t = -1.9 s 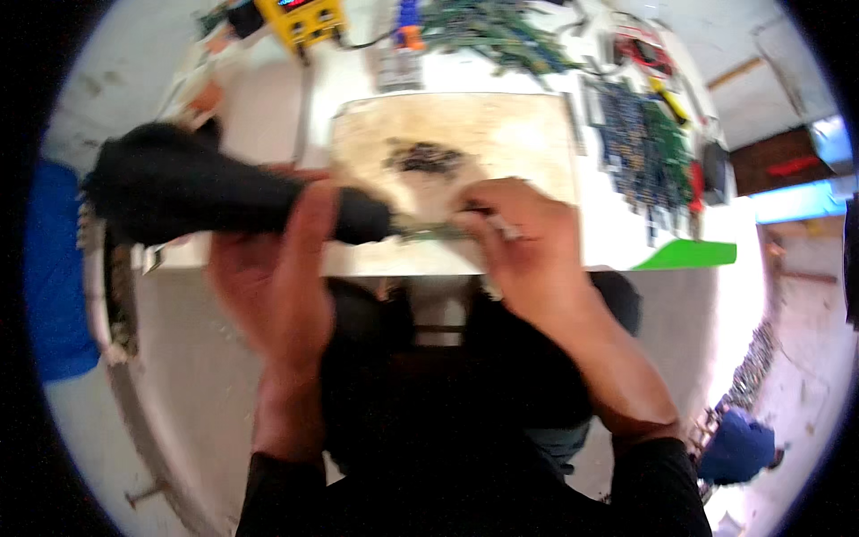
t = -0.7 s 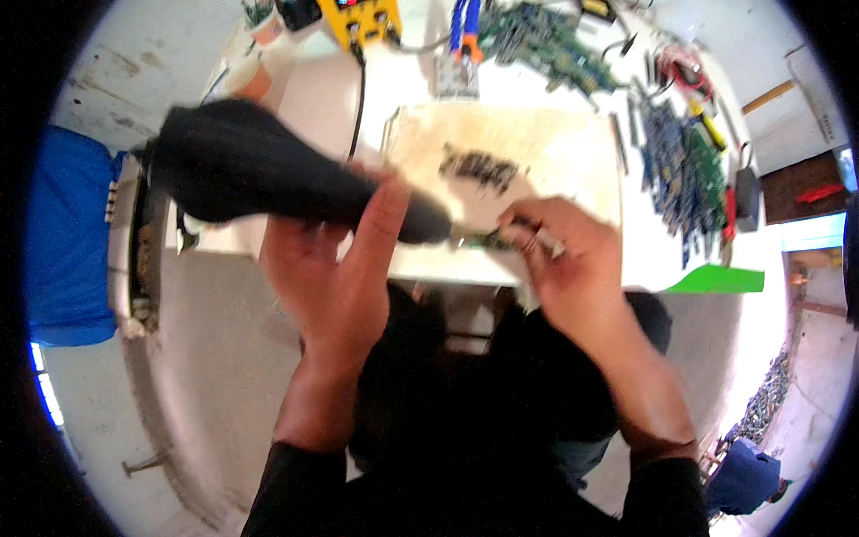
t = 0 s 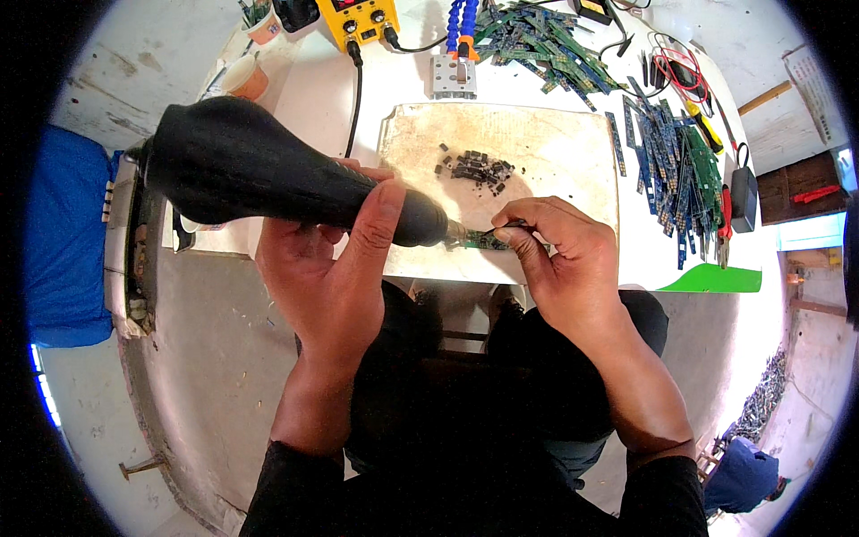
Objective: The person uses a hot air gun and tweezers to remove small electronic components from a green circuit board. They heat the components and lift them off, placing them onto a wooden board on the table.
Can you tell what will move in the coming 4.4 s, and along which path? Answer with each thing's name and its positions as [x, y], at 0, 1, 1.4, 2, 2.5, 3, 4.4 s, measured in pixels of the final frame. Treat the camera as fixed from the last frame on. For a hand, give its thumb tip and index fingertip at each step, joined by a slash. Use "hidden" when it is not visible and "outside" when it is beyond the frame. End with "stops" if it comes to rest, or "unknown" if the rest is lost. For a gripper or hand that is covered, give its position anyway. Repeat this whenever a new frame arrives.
black curved tweezers: [511, 226] [511, 224] [510, 223] [511, 223] [510, 222] [510, 224] [522, 210]
right hand: [508, 232]/[503, 221] [508, 233]/[506, 221] [507, 232]/[504, 220] [508, 232]/[507, 218] [508, 232]/[504, 219] [508, 231]/[504, 219] [523, 217]/[520, 203]

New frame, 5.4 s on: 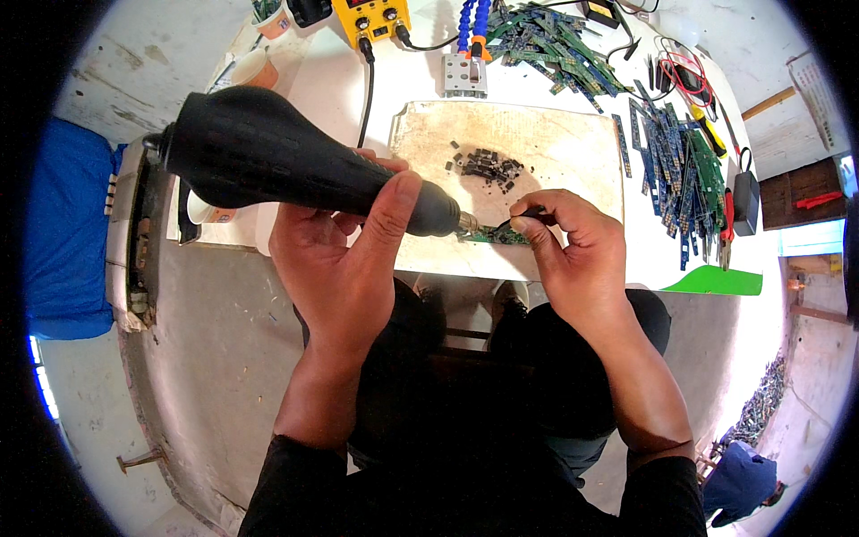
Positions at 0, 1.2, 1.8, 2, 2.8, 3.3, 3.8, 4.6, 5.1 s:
black hot air gun: [289, 162] [291, 161] [286, 164] [289, 165] [303, 166] [302, 163] [306, 160] [312, 162] [313, 164]
black curved tweezers: [528, 213] [524, 217] [534, 209] [548, 191] [545, 221] [545, 222] [552, 230] [555, 236] [548, 236]
narrow green circuit board: [497, 235] [497, 235] [497, 235] [497, 235] [497, 235] [497, 235] [515, 243] [511, 232] [511, 232]
left hand: [401, 187]/[373, 154] [404, 186]/[377, 154] [396, 183]/[368, 154] [394, 183]/[368, 157] [418, 191]/[385, 157] [415, 187]/[387, 157] [418, 190]/[392, 160] [429, 195]/[402, 160] [429, 194]/[404, 161]
right hand: [522, 222]/[521, 210] [521, 226]/[520, 214] [532, 215]/[532, 200] [544, 197]/[544, 184] [541, 230]/[542, 215] [540, 231]/[542, 216] [554, 239]/[554, 225] stops

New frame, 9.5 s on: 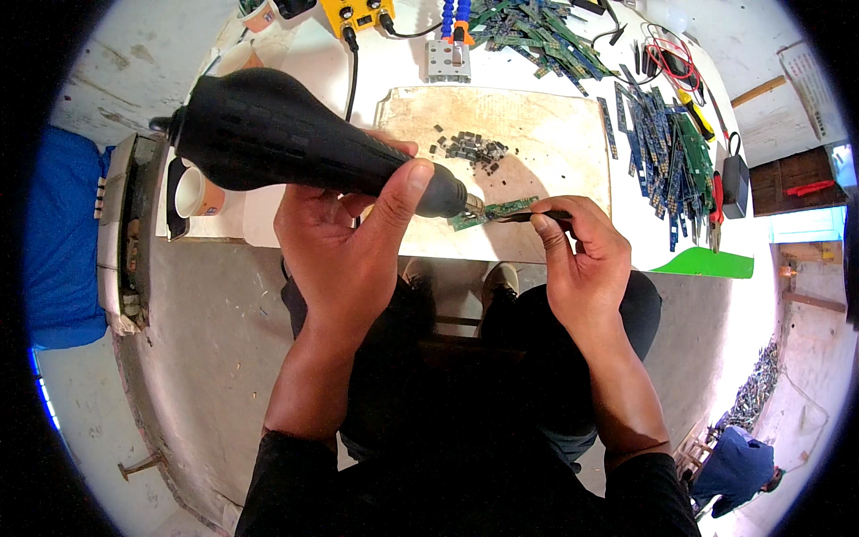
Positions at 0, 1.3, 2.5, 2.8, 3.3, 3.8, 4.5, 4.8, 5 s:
black curved tweezers: hidden [536, 214] [538, 216] [537, 215] [540, 214] [535, 213] [537, 152] [541, 177] [550, 171]
left hand: [412, 172]/[384, 139] [410, 172]/[384, 138] [408, 174]/[380, 143] [407, 175]/[380, 140] [410, 171]/[378, 139] [410, 170]/[379, 139] [403, 168]/[371, 137] [402, 168]/[371, 138] [398, 166]/[364, 136]

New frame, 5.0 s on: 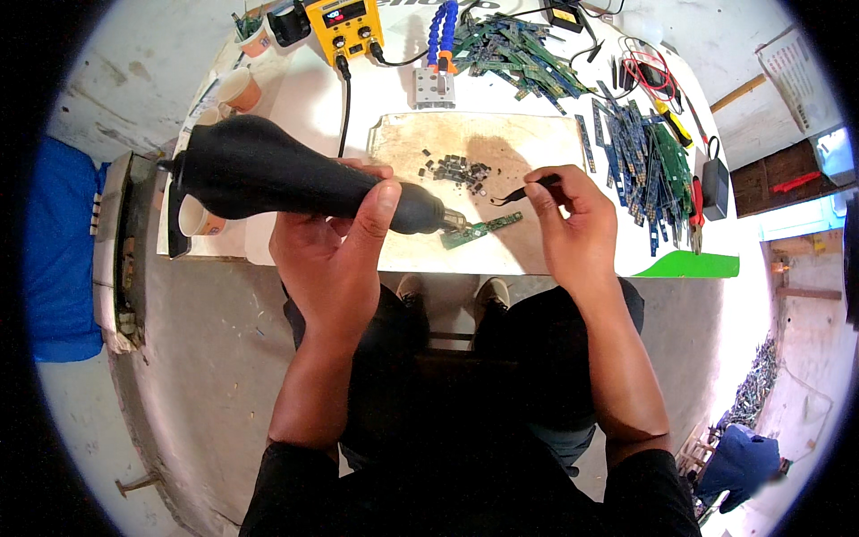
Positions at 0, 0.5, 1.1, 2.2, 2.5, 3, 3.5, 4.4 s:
black hot air gun: [293, 179] [301, 188] [332, 201] [330, 205] [327, 205] [322, 202] stops
black curved tweezers: [529, 188] [555, 206] [559, 221] [528, 232] [525, 231] [523, 230] stops
left hand: [389, 189]/[359, 163] [397, 199]/[358, 166] [404, 204]/[344, 173] [412, 218]/[349, 174] [413, 217]/[354, 176] [407, 212]/[349, 173] [413, 211]/[364, 173] [410, 212]/[367, 173]
right hand: [532, 190]/[534, 183] [561, 204]/[563, 199] [565, 221]/[565, 213] [532, 238]/[530, 225] [531, 235]/[528, 224] [528, 235]/[526, 223] [526, 230]/[525, 221] [525, 228]/[524, 221]

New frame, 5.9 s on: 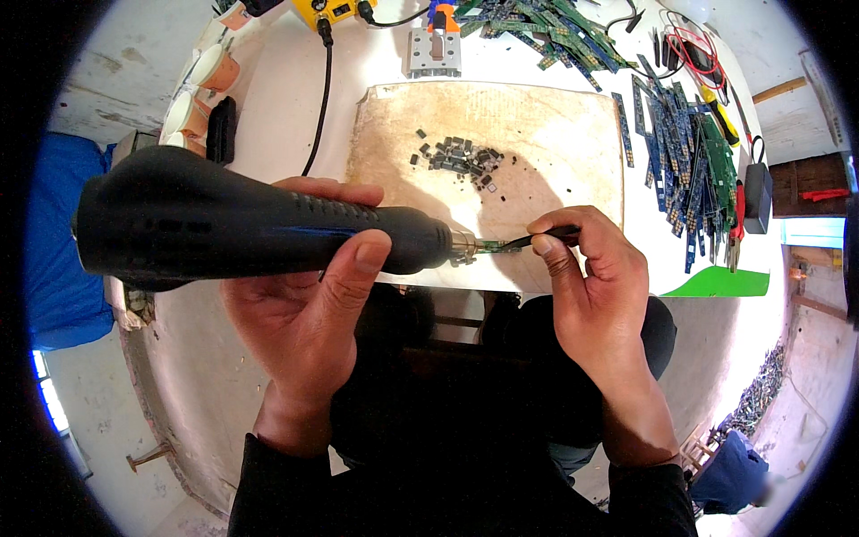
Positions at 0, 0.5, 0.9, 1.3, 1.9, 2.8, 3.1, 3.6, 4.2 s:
black hot air gun: [252, 228] [253, 228] [248, 227] [239, 217] [227, 216] stops
black curved tweezers: [534, 238] [535, 237] [535, 237] [537, 234] [538, 218] [527, 239] stops
left hand: [380, 242]/[327, 188] [381, 241]/[324, 183] [380, 239]/[326, 184] [383, 234]/[341, 189] [357, 226]/[316, 176] [363, 227]/[313, 180] [362, 230]/[313, 184] [361, 228]/[317, 181] [358, 225]/[316, 174]
right hand: [543, 239]/[543, 231] [544, 240]/[544, 232] [543, 238]/[543, 230] [548, 234]/[545, 226] [550, 223]/[549, 210] [538, 238]/[535, 228] stops

